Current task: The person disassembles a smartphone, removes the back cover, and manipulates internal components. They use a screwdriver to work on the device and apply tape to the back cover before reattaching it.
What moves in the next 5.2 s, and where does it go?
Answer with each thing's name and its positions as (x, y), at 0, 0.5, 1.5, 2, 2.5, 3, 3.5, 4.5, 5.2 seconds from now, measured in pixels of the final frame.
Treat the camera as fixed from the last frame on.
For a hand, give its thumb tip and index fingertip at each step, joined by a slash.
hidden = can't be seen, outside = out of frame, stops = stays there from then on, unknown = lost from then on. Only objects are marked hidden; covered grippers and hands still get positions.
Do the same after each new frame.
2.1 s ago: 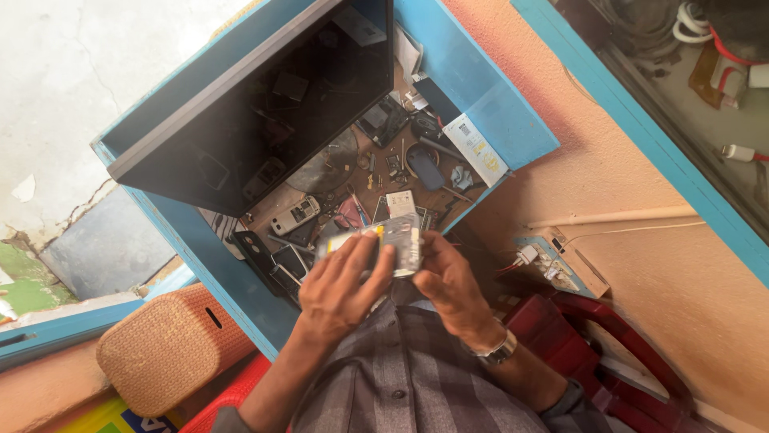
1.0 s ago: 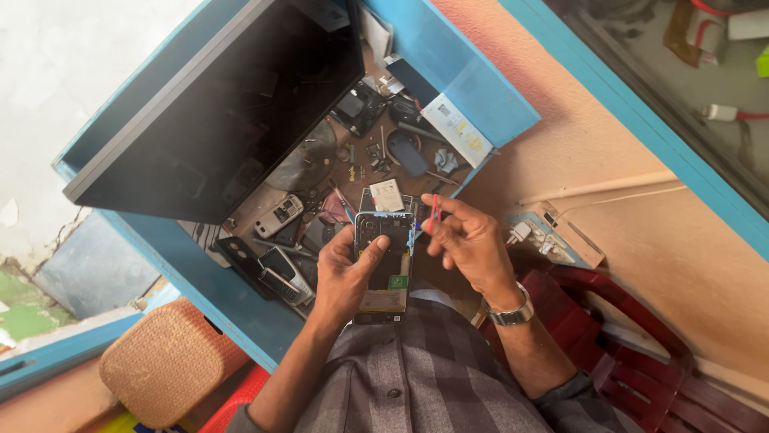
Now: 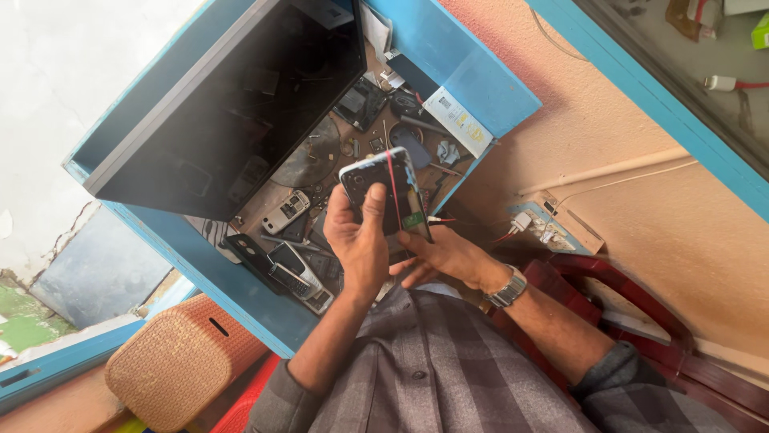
smartphone without back cover: (389, 202) (378, 192) (397, 243) (315, 268) (315, 262) (313, 262) (327, 253) (370, 288) (373, 293)
pink rubber band: (395, 192) (385, 189) (405, 241) (321, 268) (320, 262) (318, 261) (332, 251) (377, 286) (381, 294)
silver pen-shaped screwdriver: (425, 126) (425, 126) (425, 126) (425, 126) (425, 126) (441, 87) (419, 14) (468, 294) (477, 319)
left hand: (377, 188)/(374, 179) (358, 165)/(360, 164) (390, 208)/(394, 203) (295, 241)/(306, 236) (286, 237)/(307, 222) (295, 244)/(305, 226) (319, 237)/(323, 217) (373, 277)/(378, 249) (378, 280)/(388, 255)
right hand: (406, 236)/(396, 251) (436, 212)/(406, 211) (428, 227)/(412, 221) (469, 203)/(459, 201) (468, 161)/(467, 154) (470, 144)/(471, 136) (443, 124)/(450, 123) (442, 255)/(442, 240) (433, 276)/(437, 260)

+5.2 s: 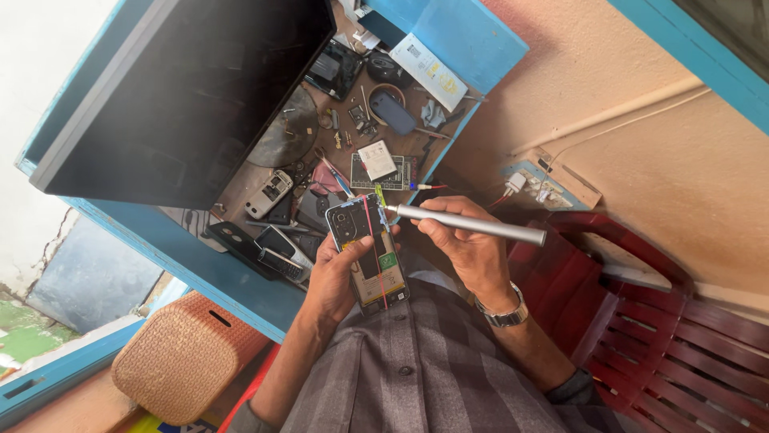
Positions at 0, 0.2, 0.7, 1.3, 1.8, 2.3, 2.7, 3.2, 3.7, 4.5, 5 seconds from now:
smartphone without back cover: (368, 254) (370, 252) (370, 253) (372, 252) (373, 255) (373, 257) (376, 258) (375, 259) (371, 259) (362, 261) (324, 254)
pink rubber band: (376, 253) (379, 253) (380, 253) (381, 252) (382, 255) (381, 255) (383, 258) (384, 259) (378, 259) (369, 260) (333, 254)
silver pen-shaped screwdriver: (469, 224) (469, 229) (464, 238) (460, 243) (461, 248) (468, 239) (470, 235) (473, 239) (464, 239) (483, 210) (585, 183)
left hand: (370, 239)/(376, 213) (372, 240)/(380, 214) (374, 242)/(378, 215) (376, 244)/(377, 216) (379, 245)/(379, 218) (379, 244)/(381, 221) (380, 246)/(381, 222) (380, 247)/(382, 222) (374, 248)/(376, 222) (362, 249)/(366, 220) (326, 242)/(326, 212)
right hand: (425, 223)/(427, 207) (424, 224)/(429, 206) (422, 224)/(427, 206) (424, 226)/(428, 208) (421, 228)/(427, 210) (422, 230)/(426, 213) (423, 229)/(426, 212) (422, 228)/(427, 212) (413, 230)/(419, 212) (440, 221)/(442, 204) (543, 197)/(543, 187)

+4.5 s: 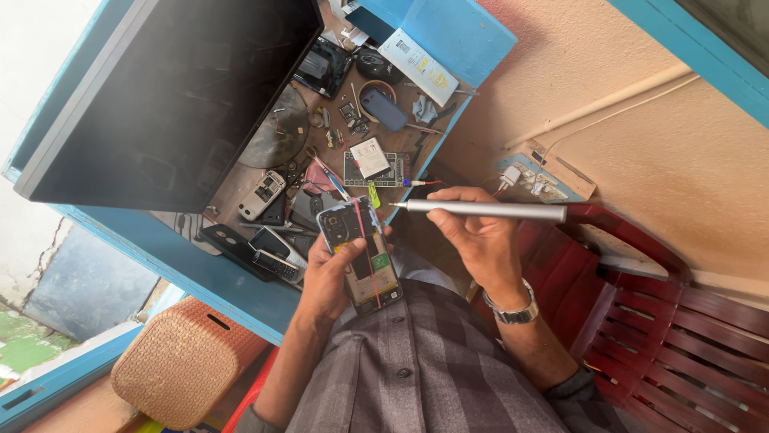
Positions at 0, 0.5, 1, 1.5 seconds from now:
smartphone without back cover: (361, 255) (322, 249) (358, 251) (338, 249)
pink rubber band: (368, 254) (331, 248) (366, 249) (345, 248)
silver pen-shaped screwdriver: (481, 209) (591, 194) (464, 218) (415, 210)
left hand: (360, 243)/(364, 213) (323, 236)/(323, 206) (359, 237)/(364, 210) (333, 233)/(344, 210)
right hand: (438, 213)/(440, 195) (542, 187)/(542, 177) (422, 220)/(424, 201) (414, 225)/(404, 227)

